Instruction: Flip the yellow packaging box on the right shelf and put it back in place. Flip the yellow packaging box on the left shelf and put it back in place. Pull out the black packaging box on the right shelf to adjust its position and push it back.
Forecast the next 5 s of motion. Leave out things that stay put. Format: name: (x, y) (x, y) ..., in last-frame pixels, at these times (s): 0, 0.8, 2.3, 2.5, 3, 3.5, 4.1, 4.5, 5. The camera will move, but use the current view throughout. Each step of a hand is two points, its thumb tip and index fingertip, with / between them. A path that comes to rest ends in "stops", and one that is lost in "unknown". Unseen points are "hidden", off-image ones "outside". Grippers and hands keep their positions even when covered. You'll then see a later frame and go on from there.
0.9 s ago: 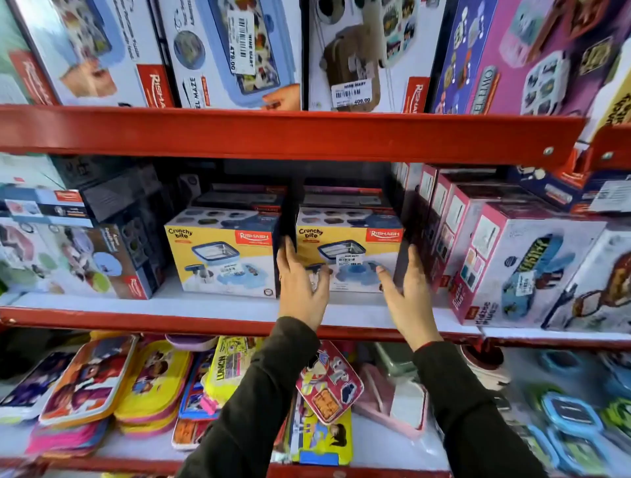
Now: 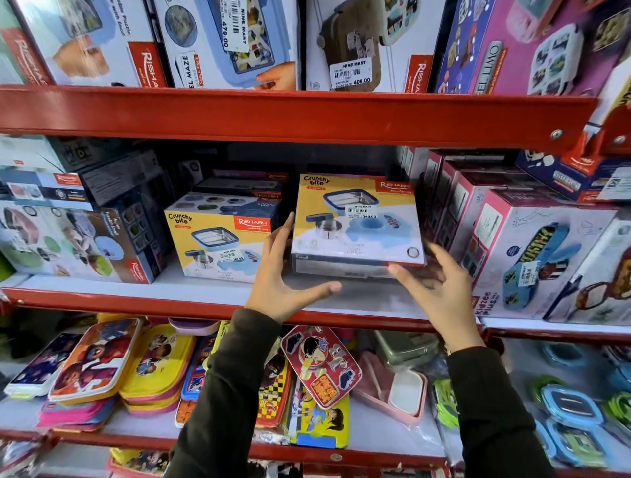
yellow and black Crunchy Bite box: (357, 225) (364, 236) (340, 240) stops
yellow and black Crunchy Bite box: (221, 240) (221, 240) (221, 240) (224, 239) (215, 234) (218, 237) (223, 241) (212, 253) (198, 262)
left hand: (338, 285)/(295, 215) (318, 242)/(297, 216) (198, 257)/(165, 244) (189, 261)/(185, 248) (168, 270)/(150, 222) (167, 239)/(160, 221) (171, 243)/(166, 220) (140, 242)/(160, 228) (115, 257)/(141, 240)
right hand: (392, 270)/(411, 242) (395, 260)/(423, 236) (263, 271)/(280, 250) (254, 286)/(280, 253) (251, 259)/(267, 240) (255, 253)/(274, 232) (262, 258)/(282, 229) (263, 268)/(267, 237) (253, 282)/(258, 245)

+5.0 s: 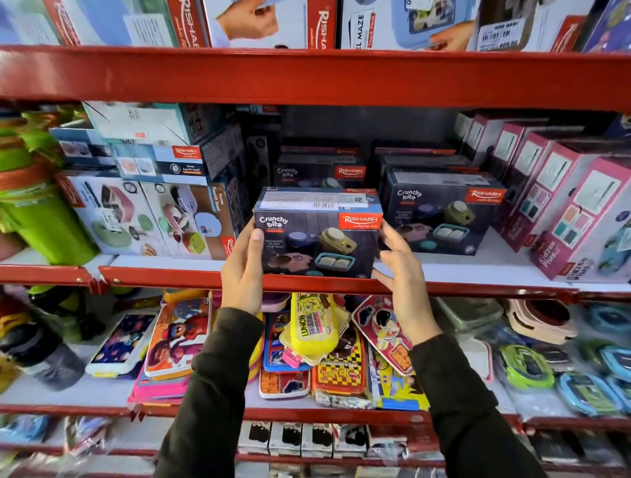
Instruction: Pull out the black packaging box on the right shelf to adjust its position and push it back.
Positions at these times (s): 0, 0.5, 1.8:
yellow and black Crunchy Bite box: (441, 213) (441, 213) (477, 234)
left hand: (258, 228)/(262, 213) (347, 255)/(341, 226) (420, 235)/(406, 221)
right hand: (384, 252)/(377, 216) (456, 242)/(447, 218) (537, 246)/(531, 225)

